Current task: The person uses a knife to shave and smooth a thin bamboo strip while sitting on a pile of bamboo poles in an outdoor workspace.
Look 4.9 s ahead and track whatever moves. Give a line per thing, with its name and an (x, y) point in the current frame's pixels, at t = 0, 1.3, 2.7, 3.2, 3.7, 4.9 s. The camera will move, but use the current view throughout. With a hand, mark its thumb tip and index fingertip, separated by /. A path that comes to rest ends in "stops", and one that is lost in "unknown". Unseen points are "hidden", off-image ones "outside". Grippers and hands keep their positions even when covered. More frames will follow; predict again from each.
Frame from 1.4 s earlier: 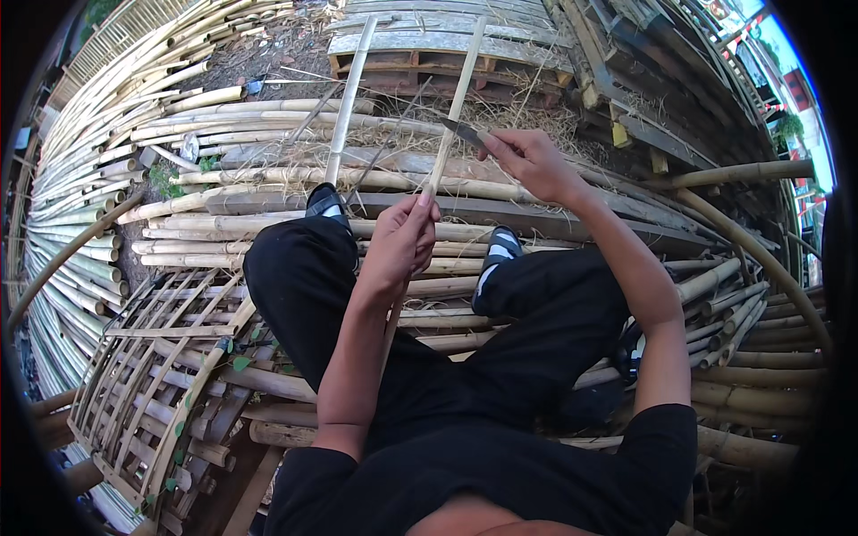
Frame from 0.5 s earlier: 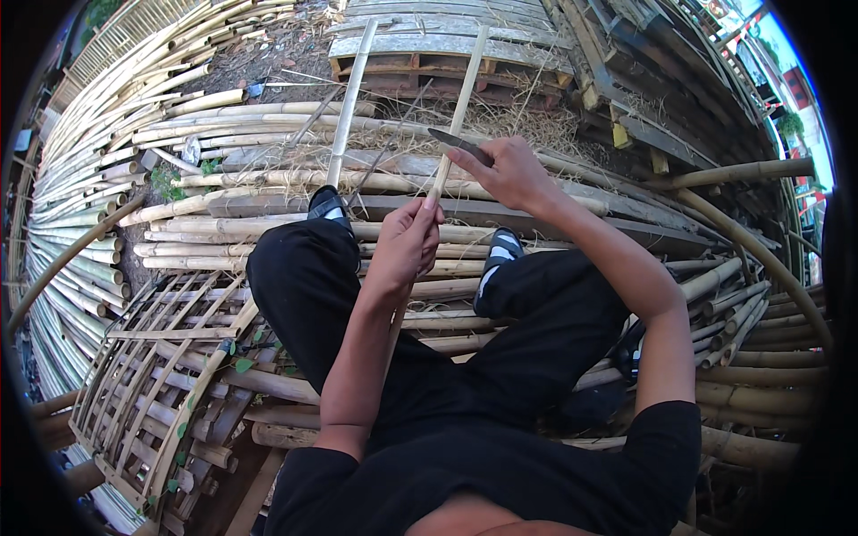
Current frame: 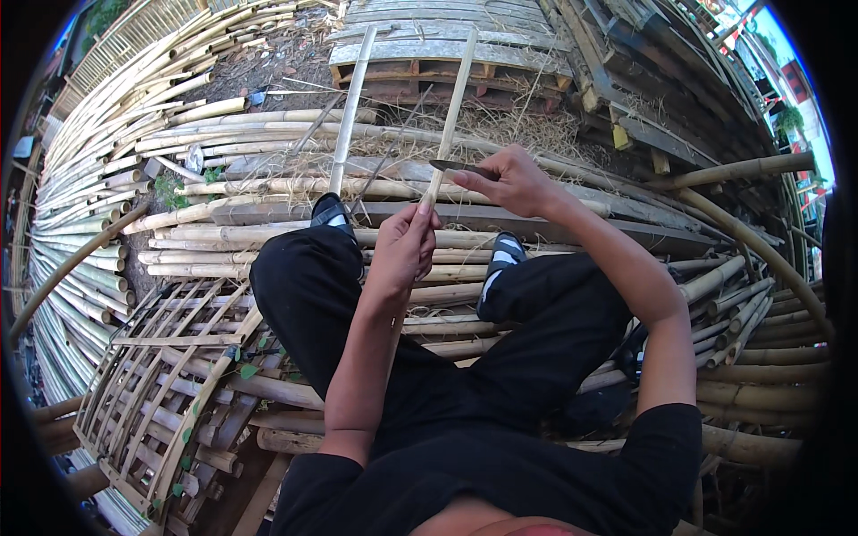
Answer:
thin bamboo strip: (433, 190) hidden (431, 201) (436, 222) (449, 215) (472, 224)
knife with black handle: (476, 170) (502, 143) (537, 205) (527, 207) (498, 155) (536, 128)
right hand: (454, 178)/(501, 193) (501, 147)/(526, 175) (529, 224)/(543, 228) (529, 226)/(540, 228) (473, 170)/(484, 179) (513, 121)/(523, 143)

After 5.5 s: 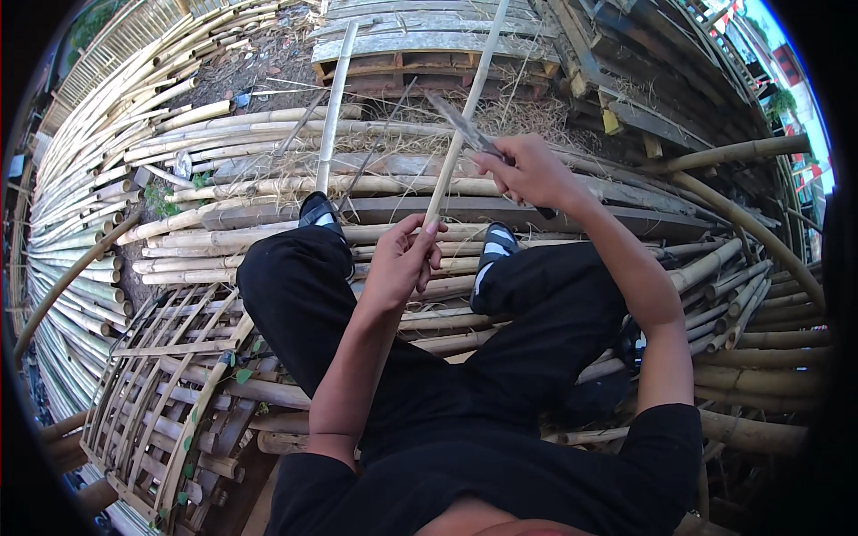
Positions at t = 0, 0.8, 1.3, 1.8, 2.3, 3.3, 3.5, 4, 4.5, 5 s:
thin bamboo strip: (436, 204) (431, 199) (428, 203) (429, 206) (431, 200) (421, 194) (421, 201) (421, 185) (421, 182) (423, 192)
knife with black handle: (488, 147) (458, 184) (448, 192) (448, 190) (455, 178) (448, 156) (521, 88) (516, 112) (467, 150) (452, 176)
left hand: (436, 223)/(445, 231) (443, 206)/(443, 210) (454, 214)/(444, 216) (451, 209)/(447, 220) (469, 215)/(446, 217) (454, 192)/(432, 213) (452, 200)/(432, 223) (425, 190)/(433, 196) (428, 186)/(428, 205) (438, 188)/(440, 199)
right hand: (480, 161)/(491, 169) (453, 194)/(477, 197) (455, 206)/(472, 203) (454, 195)/(460, 188) (464, 188)/(475, 187) (463, 153)/(467, 151) (525, 100)/(529, 103) (505, 120)/(519, 140) (462, 164)/(487, 171) (466, 183)/(476, 184)

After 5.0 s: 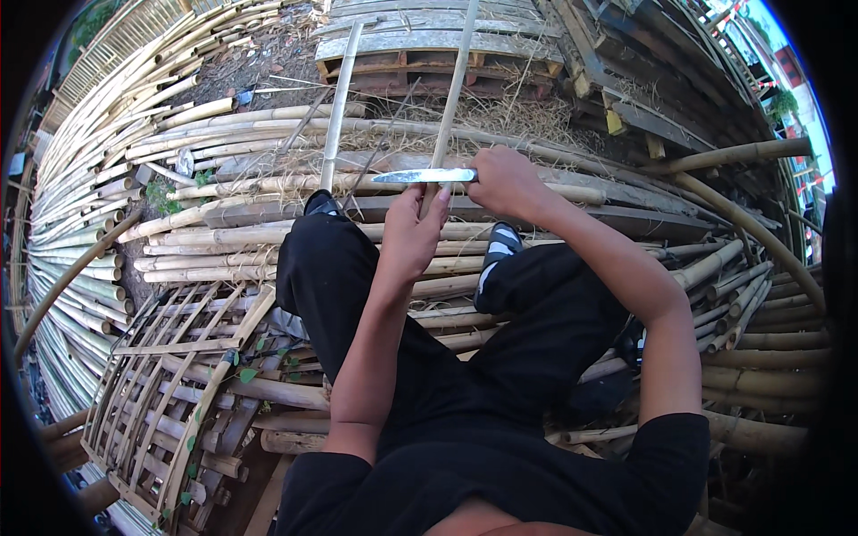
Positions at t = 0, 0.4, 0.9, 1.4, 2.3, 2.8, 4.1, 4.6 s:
thin bamboo strip: (430, 192) (436, 196) (436, 191) (426, 188) (380, 185) (404, 186) (419, 179) (407, 180)
knife with black handle: (459, 176) (495, 116) (454, 178) (460, 176) (580, 65) (470, 152) (439, 163) (506, 80)
left hand: (446, 188)/(447, 198) (454, 198)/(446, 210) (440, 194)/(441, 204) (430, 198)/(431, 205) (384, 203)/(389, 219) (409, 202)/(415, 198) (436, 193)/(427, 188) (422, 210)/(414, 204)
right hand: (472, 183)/(482, 184) (499, 136)/(512, 137) (468, 188)/(479, 184) (470, 185)/(482, 184) (567, 70)/(573, 85) (463, 164)/(491, 171) (452, 172)/(463, 172) (506, 95)/(512, 105)

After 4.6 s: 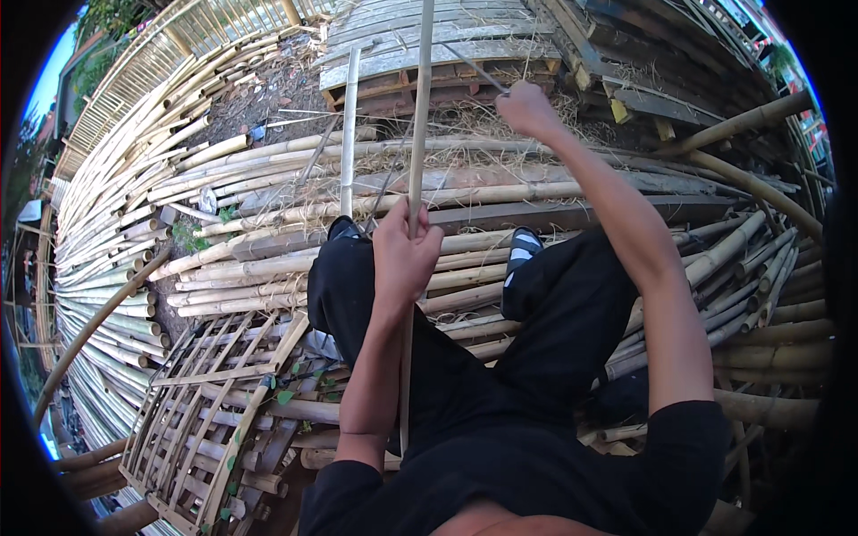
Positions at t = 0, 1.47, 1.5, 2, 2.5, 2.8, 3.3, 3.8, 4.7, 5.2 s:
thin bamboo strip: (414, 201) (431, 195) (432, 196) (415, 200) (426, 195) (432, 198) (428, 190) (415, 204) (422, 195) (415, 201)
knife with black handle: (499, 87) (466, 162) (459, 168) (543, 87) (456, 170) (458, 165) (479, 116) (444, 185) (453, 148) (475, 152)
left hand: (432, 228)/(423, 223) (437, 217)/(436, 211) (438, 217)/(437, 210) (423, 219)/(425, 213) (429, 217)/(423, 184) (436, 218)/(429, 186) (430, 212)/(425, 182) (423, 218)/(410, 194) (427, 208)/(422, 183) (421, 224)/(415, 198)
right hand: (500, 102)/(509, 111) (478, 163)/(495, 165) (469, 173)/(486, 171) (540, 99)/(549, 108) (465, 179)/(481, 180) (478, 169)/(487, 164) (491, 132)/(503, 125) (461, 194)/(476, 191) (471, 161)/(479, 150) (472, 174)/(486, 182)

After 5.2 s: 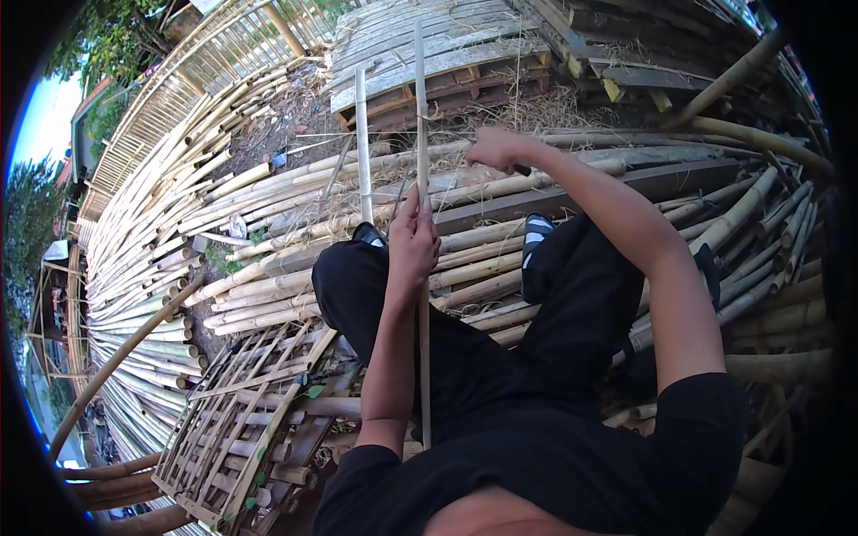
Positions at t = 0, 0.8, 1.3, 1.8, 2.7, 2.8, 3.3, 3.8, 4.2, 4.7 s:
thin bamboo strip: (422, 188) (423, 193) (421, 190) (435, 203) (424, 187) (424, 187) (421, 188) (412, 194) (425, 189) (466, 208)
knife with black handle: (475, 142) (448, 165) (464, 144) (541, 48) (483, 102) (475, 108) (460, 124) (463, 135) (439, 145) (503, 67)
left hand: (429, 206)/(423, 186) (429, 198)/(420, 178) (428, 204)/(420, 182) (440, 219)/(437, 200) (429, 199)/(432, 180) (429, 198)/(434, 180) (428, 199)/(433, 184) (416, 203)/(425, 186) (428, 198)/(432, 183) (464, 227)/(477, 229)
right hand: (474, 162)/(489, 168) (465, 163)/(473, 158) (465, 162)/(479, 166) (530, 84)/(539, 86) (473, 118)/(490, 131) (468, 124)/(489, 133) (472, 136)/(480, 138) (463, 144)/(481, 145) (416, 154)/(434, 170) (473, 65)/(471, 83)

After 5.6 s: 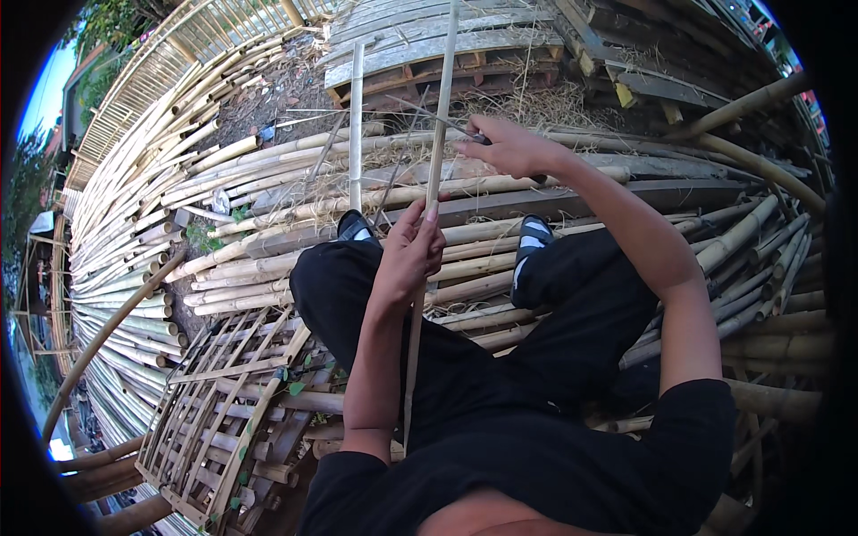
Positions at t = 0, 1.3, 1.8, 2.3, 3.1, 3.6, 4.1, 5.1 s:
thin bamboo strip: (432, 196) (434, 218) (437, 219) (437, 219) (431, 220) (432, 223) (429, 223) (423, 219)
knife with black handle: (472, 134) (466, 87) (471, 104) (474, 106) (471, 101) (466, 122) (468, 122) (467, 109)
left hand: (436, 214)/(447, 198) (464, 233)/(444, 236) (456, 239)/(443, 242) (451, 238)/(439, 243) (442, 247)/(430, 251) (445, 248)/(432, 251) (440, 249)/(431, 251) (436, 245)/(425, 248)
right hand: (458, 147)/(474, 144) (479, 89)/(498, 114) (484, 97)/(504, 118) (485, 101)/(504, 121) (483, 97)/(502, 120) (477, 121)/(495, 143) (477, 115)/(498, 135) (476, 108)/(492, 128)

